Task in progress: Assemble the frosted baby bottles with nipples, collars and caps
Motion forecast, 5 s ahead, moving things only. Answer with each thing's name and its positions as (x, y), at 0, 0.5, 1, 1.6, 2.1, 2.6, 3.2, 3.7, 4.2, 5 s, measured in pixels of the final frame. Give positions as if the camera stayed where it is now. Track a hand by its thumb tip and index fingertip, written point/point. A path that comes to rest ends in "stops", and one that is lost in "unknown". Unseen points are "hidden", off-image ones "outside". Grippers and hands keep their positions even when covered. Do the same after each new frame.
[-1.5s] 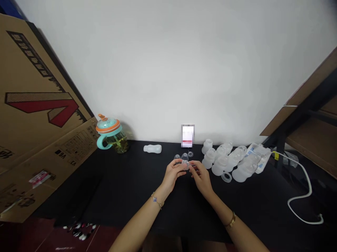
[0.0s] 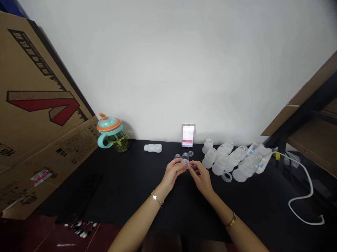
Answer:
clear nipple with collar: (185, 164) (186, 164) (185, 167) (184, 169) (185, 170) (188, 168) (191, 168) (191, 166) (193, 165) (197, 161)
frosted baby bottle body: (153, 148) (153, 148) (152, 148) (157, 151) (162, 157) (175, 160) (178, 165) (180, 165) (179, 166) (186, 166)
left hand: (186, 163)/(183, 160) (184, 161)/(183, 160) (162, 153)/(164, 145) (164, 150)/(160, 145) (167, 159)/(164, 152) (173, 152)/(177, 153) (177, 154)/(183, 157) (179, 156)/(184, 157) (179, 156)/(184, 158) (193, 172)/(188, 161)
right hand: (189, 166)/(188, 164) (190, 165)/(189, 164) (189, 166)/(188, 164) (187, 167)/(186, 165) (187, 167)/(186, 165) (191, 163)/(190, 164) (193, 162)/(190, 162) (194, 161)/(190, 159) (196, 162)/(196, 160) (201, 160)/(202, 158)

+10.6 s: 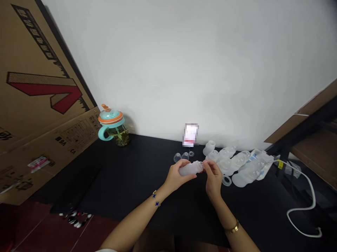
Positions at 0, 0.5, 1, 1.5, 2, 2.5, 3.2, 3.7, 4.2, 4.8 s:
clear nipple with collar: (200, 167) (200, 166) (200, 167) (200, 166) (199, 167) (200, 166) (200, 167) (201, 168) (200, 168) (195, 161)
frosted baby bottle body: (189, 169) (188, 168) (188, 169) (189, 168) (188, 169) (189, 169) (189, 169) (189, 170) (189, 170) (186, 177)
left hand: (197, 177)/(191, 165) (197, 176)/(191, 164) (197, 176)/(191, 165) (196, 176)/(191, 164) (197, 176)/(191, 165) (196, 176)/(191, 164) (197, 177)/(191, 165) (197, 178)/(192, 165) (198, 178)/(192, 165) (189, 163)/(195, 168)
right hand: (204, 162)/(204, 163) (205, 162)/(203, 160) (204, 162)/(205, 163) (205, 162)/(204, 161) (205, 162)/(205, 163) (206, 162)/(203, 161) (205, 162)/(204, 164) (204, 162)/(205, 166) (204, 162)/(205, 166) (197, 164)/(193, 160)

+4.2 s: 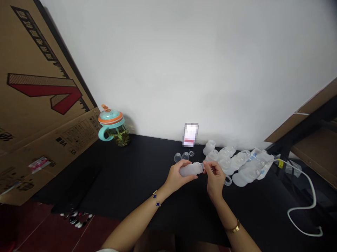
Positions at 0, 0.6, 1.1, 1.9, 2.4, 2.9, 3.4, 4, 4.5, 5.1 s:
clear nipple with collar: (201, 167) (195, 160) stops
frosted baby bottle body: (189, 169) (186, 176) (186, 176) (188, 175) (188, 172) (188, 171) (186, 176) (186, 176) (187, 175) (188, 172)
left hand: (198, 177)/(192, 165) (190, 163)/(196, 168) (190, 165)/(195, 167) (193, 170)/(194, 165) (196, 174)/(191, 163) (196, 173)/(190, 163) (189, 164)/(194, 167) (189, 165)/(196, 169) (193, 171)/(195, 166) (196, 174)/(192, 163)
right hand: (204, 162)/(205, 166) (197, 163)/(193, 160) (197, 164)/(193, 161) (195, 165)/(192, 162) (194, 165)/(193, 161) (194, 165)/(193, 161) (194, 166)/(190, 162) (197, 165)/(190, 161) stops

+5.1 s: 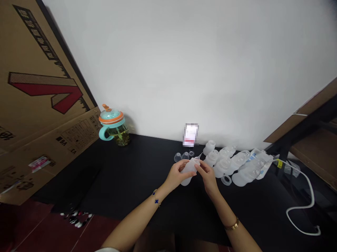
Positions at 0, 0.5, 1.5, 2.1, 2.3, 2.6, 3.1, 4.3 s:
clear nipple with collar: (197, 161) (198, 162) (201, 167) (200, 167) (199, 168) (198, 168) (197, 169) (183, 150)
frosted baby bottle body: (189, 172) (188, 176) (192, 182) (192, 178) (192, 178) (191, 178) (190, 177) (182, 166)
left hand: (196, 174)/(192, 163) (196, 173)/(195, 167) (197, 180)/(200, 171) (201, 182)/(200, 168) (201, 183)/(198, 167) (201, 183)/(196, 169) (200, 183)/(194, 170) (180, 155)/(187, 158)
right hand: (195, 164)/(192, 159) (195, 164)/(192, 162) (193, 168)/(191, 170) (192, 168)/(191, 168) (190, 169)/(191, 169) (189, 169)/(190, 170) (188, 169)/(189, 170) (185, 170)/(183, 162)

